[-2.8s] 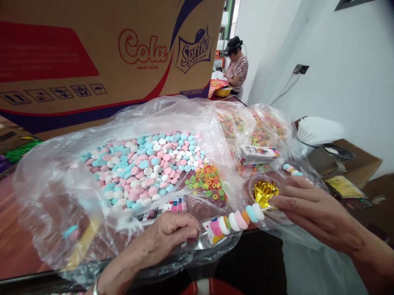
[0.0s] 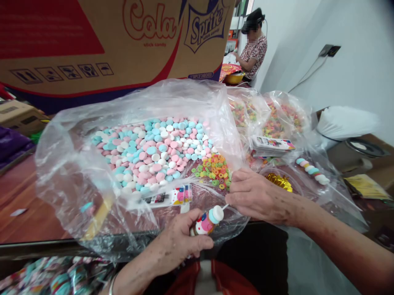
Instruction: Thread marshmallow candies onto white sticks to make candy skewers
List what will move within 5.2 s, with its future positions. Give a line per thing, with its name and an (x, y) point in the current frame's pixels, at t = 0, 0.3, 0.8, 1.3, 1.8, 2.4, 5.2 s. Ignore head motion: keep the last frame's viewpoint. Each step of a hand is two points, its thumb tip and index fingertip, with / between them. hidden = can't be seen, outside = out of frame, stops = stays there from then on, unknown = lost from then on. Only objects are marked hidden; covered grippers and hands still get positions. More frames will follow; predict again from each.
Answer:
marshmallow candy skewer: (200, 228) (202, 233) (200, 244) (198, 250) (196, 236) (198, 224) (208, 224)
clear printed candy wrapper: (193, 234) (199, 237) (198, 249) (196, 253) (195, 239) (198, 226) (207, 226)
left hand: (215, 242)/(208, 234) (221, 246)/(211, 237) (220, 230)/(220, 241) (220, 230)/(216, 235) (199, 203)/(203, 217) (201, 203)/(201, 209) (218, 209)/(218, 220)
right hand: (232, 208)/(234, 212) (225, 218)/(232, 223) (219, 218)/(225, 222) (212, 219)/(217, 224) (209, 210)/(196, 194) (202, 206)/(205, 208) (280, 176)/(273, 179)

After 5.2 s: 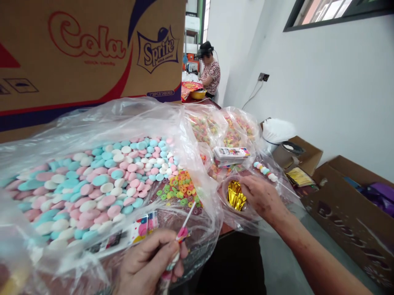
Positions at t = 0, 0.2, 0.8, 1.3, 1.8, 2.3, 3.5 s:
marshmallow candy skewer: (172, 262) (184, 261) (170, 267) (159, 287) outside outside (127, 264)
clear printed candy wrapper: (171, 265) (183, 265) (169, 271) (155, 293) outside outside (127, 264)
gold twist tie: hidden (216, 195) (181, 234) hidden hidden hidden hidden
left hand: (183, 239)/(185, 252) (191, 236)/(195, 253) (181, 230)/(178, 241) (188, 268)/(192, 266) outside (185, 289)/(191, 292) (125, 230)/(165, 239)
right hand: (243, 184)/(238, 188) (220, 199)/(218, 206) (187, 233)/(185, 248) (188, 266)/(181, 263) (187, 289)/outside (188, 287)/(184, 290) (149, 257)/(135, 266)

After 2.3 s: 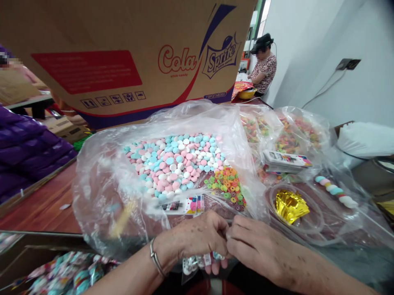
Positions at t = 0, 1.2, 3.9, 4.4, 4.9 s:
marshmallow candy skewer: (206, 260) (190, 219) hidden hidden hidden
clear printed candy wrapper: (203, 261) (190, 219) hidden hidden hidden
left hand: (230, 259)/(237, 262) (186, 198)/(213, 215) outside unknown
right hand: (236, 257)/(229, 260) (209, 219)/(200, 221) unknown

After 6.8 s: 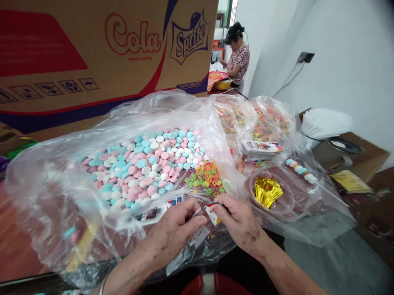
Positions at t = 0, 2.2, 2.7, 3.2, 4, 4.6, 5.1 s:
marshmallow candy skewer: (300, 170) (302, 169) (238, 207) (229, 209) (227, 210) (223, 219) (218, 224)
clear printed candy wrapper: (198, 231) (189, 222) (187, 226) (183, 226) (185, 220) (185, 228) (186, 237)
left hand: (207, 218)/(200, 226) (195, 214)/(199, 212) (193, 213)/(197, 222) (188, 217)/(192, 228) (188, 215)/(190, 226) (189, 216)/(187, 229) (201, 242)/(200, 240)
right hand: (215, 206)/(216, 215) (334, 187)/(326, 193) (292, 214)/(278, 207) (284, 214)/(270, 207) (283, 218)/(269, 214) (271, 217)/(264, 218) (264, 212)/(254, 215)

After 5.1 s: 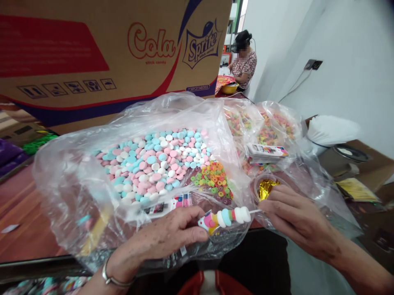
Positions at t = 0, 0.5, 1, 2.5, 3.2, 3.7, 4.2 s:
marshmallow candy skewer: (223, 219) (234, 231) (228, 221) (222, 232) (214, 242) stops
clear printed candy wrapper: (192, 230) (209, 252) (203, 236) (201, 244) (206, 248) stops
left hand: (207, 235)/(206, 234) (232, 262)/(227, 257) (227, 243)/(223, 237) (223, 269)/(215, 250) (232, 284)/(219, 256) (234, 281)/(221, 250) (233, 271)/(223, 240)
right hand: (269, 210)/(259, 212) (268, 203)/(267, 211) (266, 203)/(267, 214) (259, 214)/(258, 219) (247, 216)/(256, 223) (245, 215)/(254, 227) (243, 222)/(251, 229)

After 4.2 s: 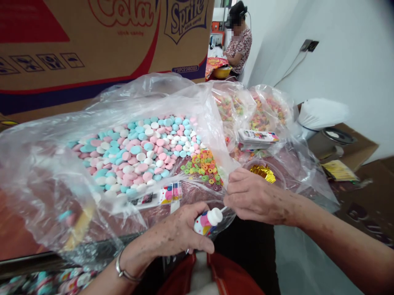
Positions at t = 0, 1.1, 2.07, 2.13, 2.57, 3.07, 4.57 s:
marshmallow candy skewer: (199, 229) (195, 223) (191, 221) (190, 222) (189, 237) (190, 220) (181, 240)
clear printed candy wrapper: (193, 234) (191, 228) (188, 223) (188, 225) (187, 240) (189, 222) (179, 243)
left hand: (219, 255)/(211, 226) (218, 247)/(205, 226) (212, 238)/(200, 222) (214, 240)/(202, 223) (212, 218)/(210, 224) (198, 189)/(197, 203) (203, 213)/(197, 231)
right hand: (230, 209)/(238, 215) (225, 204)/(234, 211) (224, 207)/(231, 213) (221, 209)/(229, 216) (209, 212)/(217, 215) (205, 199)/(192, 180) (210, 198)/(204, 202)

